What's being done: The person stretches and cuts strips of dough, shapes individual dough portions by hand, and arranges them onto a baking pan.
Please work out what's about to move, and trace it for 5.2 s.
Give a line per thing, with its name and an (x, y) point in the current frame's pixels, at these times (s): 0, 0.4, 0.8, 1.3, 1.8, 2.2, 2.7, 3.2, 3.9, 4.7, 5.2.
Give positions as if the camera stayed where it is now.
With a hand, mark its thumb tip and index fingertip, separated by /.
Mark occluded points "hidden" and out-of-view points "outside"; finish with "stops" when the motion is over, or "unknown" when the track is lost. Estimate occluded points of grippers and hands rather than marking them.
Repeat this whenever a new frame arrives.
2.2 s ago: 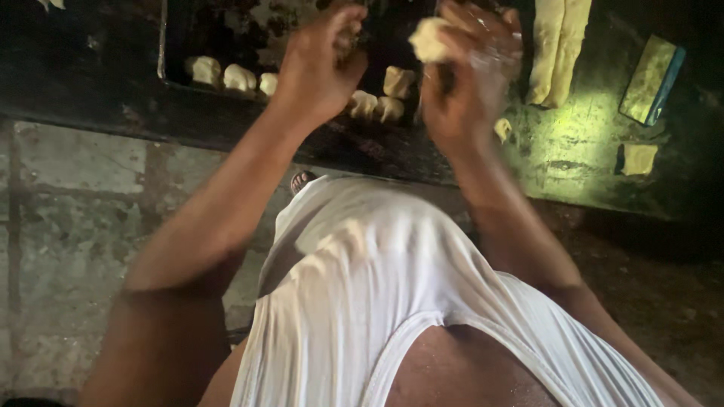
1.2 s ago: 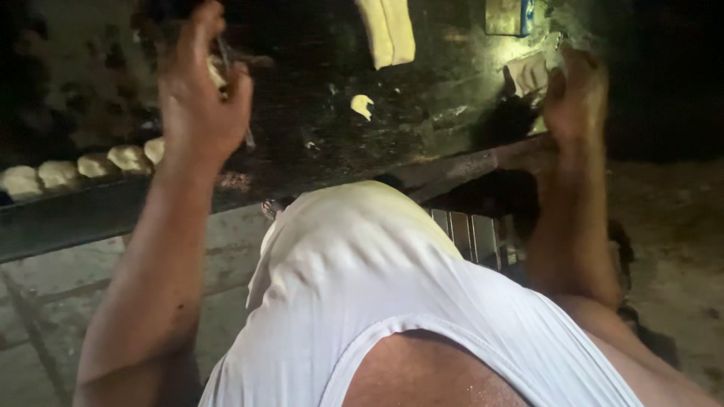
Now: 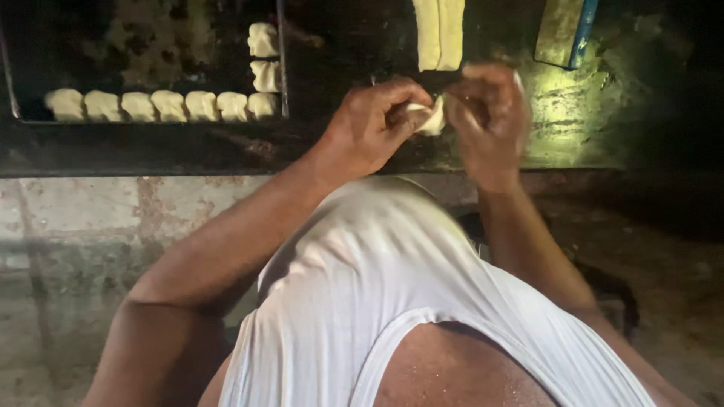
dough portion: (430, 116) (420, 107) (400, 98) (387, 116) (368, 122) (320, 3) hidden hidden outside outside outside
long dough strip: (451, 29) (451, 29) (451, 29) (451, 29) (451, 29) (451, 29) (451, 29) (451, 29) (451, 29) outside (528, 116)
left hand: (423, 112)/(420, 104) (427, 128)/(419, 77) (409, 95)/(417, 96) (390, 115)/(386, 74) (259, 89)/(252, 46) (253, 66)/(244, 33) (328, 3)/(308, 10) outside outside (448, 94)/(451, 24) (473, 129)/(471, 133)
right hand: (445, 102)/(462, 76) (442, 90)/(450, 81) (415, 128)/(428, 109) (407, 117)/(399, 96) (382, 132)/(382, 97) (352, 17)/outside (407, 93)/(399, 81) (451, 118)/(441, 110) (453, 106)/(445, 96) (507, 9)/outside (555, 129)/(580, 102)

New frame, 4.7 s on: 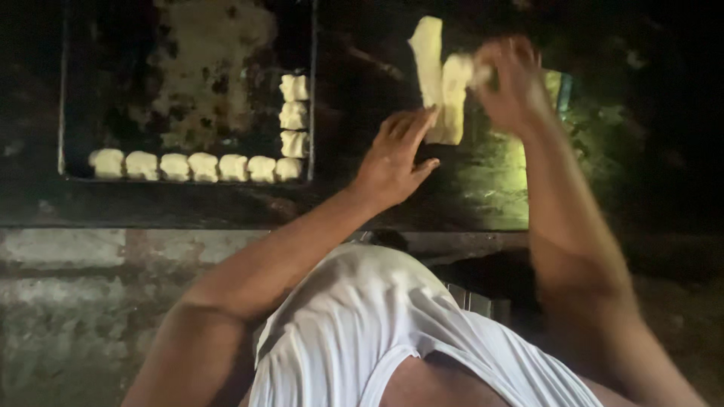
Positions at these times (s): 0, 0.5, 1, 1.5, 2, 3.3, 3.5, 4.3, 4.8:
blue-handled dough scraper: (555, 90) (555, 90) (555, 90) (555, 90) (555, 90) (555, 90) (555, 90) (488, 130) (454, 150)
long dough strip: (455, 90) (512, 180) (531, 175) (532, 173) (538, 175) (558, 163) (558, 161) (476, 173) (476, 173)
left hand: (436, 162)/(433, 107) (462, 186)/(461, 188) (472, 183)/(463, 185) (465, 185)/(457, 185) (455, 193)/(451, 178) (472, 167)/(482, 143) (471, 183)/(481, 159) (379, 195)/(376, 163) (374, 182)/(372, 160)
right hand: (478, 84)/(482, 56) (535, 180)/(554, 156) (498, 193)/(518, 164) (482, 201)/(500, 171) (464, 210)/(479, 181) (503, 184)/(477, 180) (509, 153)/(494, 164) (519, 82)/(546, 67) (457, 141)/(474, 107)

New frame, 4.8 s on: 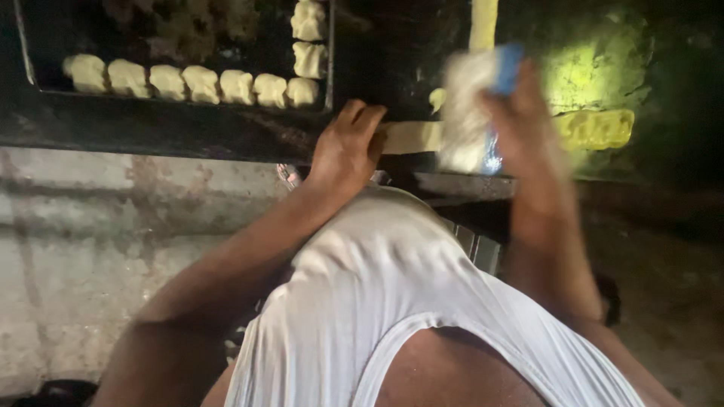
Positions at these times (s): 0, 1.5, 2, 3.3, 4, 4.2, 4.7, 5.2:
blue-handled dough scraper: (478, 110) (648, 125) hidden (668, 147) stops
long dough strip: (484, 23) (484, 23) (484, 23) (483, 33) (417, 15) stops
dough portion: hidden (391, 148) (389, 153) (383, 111) (395, 115) (399, 106) (408, 128) (406, 129)
left hand: (381, 133)/(382, 107) (376, 145)/(376, 119) (371, 150)/(384, 119) (382, 120)/(387, 104) (408, 139)/(408, 124) (405, 127)/(403, 128) (398, 123)/(396, 120) (414, 147)/(423, 125)
right hand: (483, 100)/(511, 61) (624, 103)/(656, 70) (691, 121)/outside (478, 89)/(471, 77) (417, 112)/(411, 91) (414, 111)/(411, 99) (432, 125)/(437, 128) (414, 95)/(430, 80)

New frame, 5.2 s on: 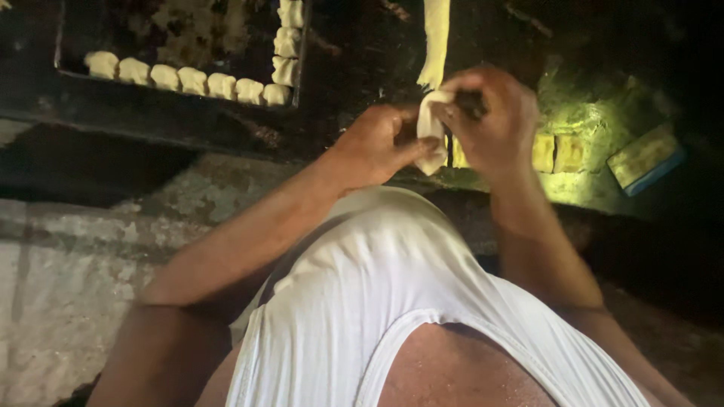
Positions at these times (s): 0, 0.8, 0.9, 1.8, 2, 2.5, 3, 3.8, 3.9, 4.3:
long dough strip: (436, 38) (436, 38) (436, 38) (436, 38) (436, 38) (436, 38) (436, 38) (471, 15) (458, 15) (458, 15)
dough portion: (431, 131) (405, 112) (396, 101) outside outside outside outside stops
dough portion: (432, 154) (432, 154) (432, 154) (432, 154) (432, 154) (432, 154) (425, 150) (362, 68) (357, 59) (416, 94)
left hand: (440, 145)/(447, 128) (400, 123)/(383, 63) (374, 105)/(352, 51) (326, 40)/(314, 14) (353, 15)/outside (349, 7)/outside (373, 37)/(375, 8) (364, 82)/(365, 48) (364, 74)/(365, 47) (416, 125)/(424, 98)
right hand: (439, 102)/(456, 89) (420, 109)/(424, 95) (406, 87)/(405, 81) (368, 30)/outside (418, 86)/(421, 64) (480, 144)/(477, 128) (438, 148)/(444, 135) (463, 69)/(456, 62) (447, 106)/(439, 104) (427, 89)/(446, 75)

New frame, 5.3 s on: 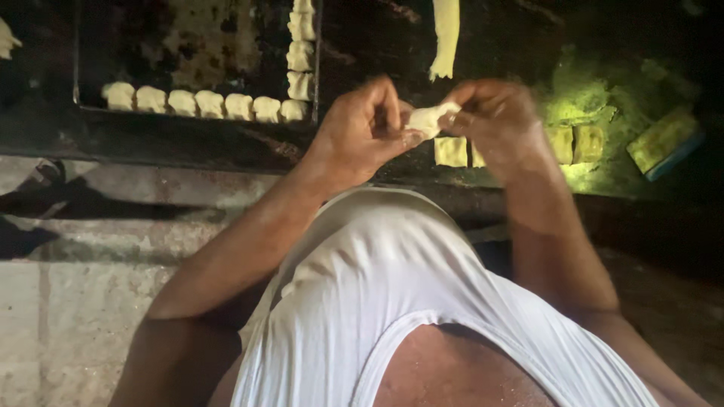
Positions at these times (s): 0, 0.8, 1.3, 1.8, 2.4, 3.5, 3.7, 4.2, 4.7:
dough portion: (430, 119) (395, 127) (385, 136) (286, 74) (309, 82) (267, 81) stops
dough portion: (450, 151) (450, 151) (450, 151) (450, 151) hidden (396, 159) (372, 124) (322, 85) (383, 116)
left hand: (428, 131)/(405, 131) (398, 144)/(399, 130) (278, 91)/(276, 66) (277, 85)/(265, 57) (324, 82)/(326, 68) (410, 174)/(406, 129) (384, 137)/(383, 125) (347, 89)/(346, 83) (410, 137)/(398, 127)
right hand: (443, 112)/(444, 103) (413, 127)/(405, 105) (413, 140)/(412, 113) (341, 84)/(357, 70) (447, 133)/(442, 127) (424, 164)/(423, 155) (433, 85)/(441, 78) (423, 135)/(406, 131) (404, 103)/(412, 91)

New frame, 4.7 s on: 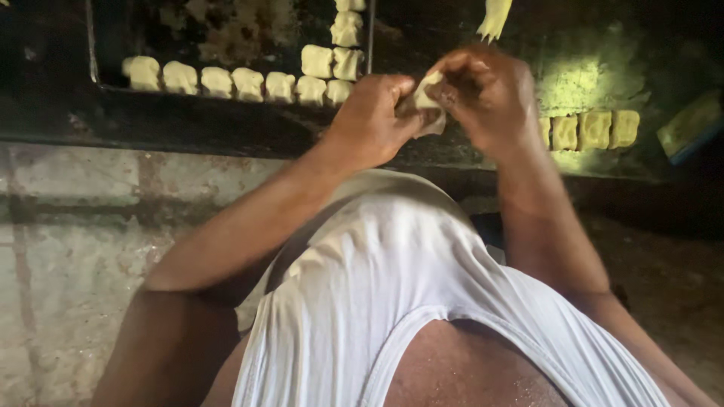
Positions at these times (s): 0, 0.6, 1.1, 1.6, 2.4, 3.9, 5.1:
long dough strip: (496, 17) (496, 17) (496, 17) (496, 17) (496, 17) (496, 17) outside
dough portion: (428, 103) (451, 99) (435, 93) (425, 88) (419, 112) (276, 60) (253, 44)
dough portion: (522, 133) (522, 133) (522, 133) (522, 133) (522, 133) (522, 133) (364, 60)
left hand: (436, 123)/(423, 112) (443, 105)/(442, 94) (435, 104)/(441, 102) (419, 85)/(420, 64) (272, 66)/(264, 25) (286, 65)/(279, 44) (362, 82)/(355, 65)
right hand: (432, 86)/(442, 73) (452, 90)/(457, 76) (451, 97)/(457, 94) (438, 110)/(441, 103) (417, 125)/(425, 91) (502, 114)/(500, 108) (469, 15)/(459, 11)

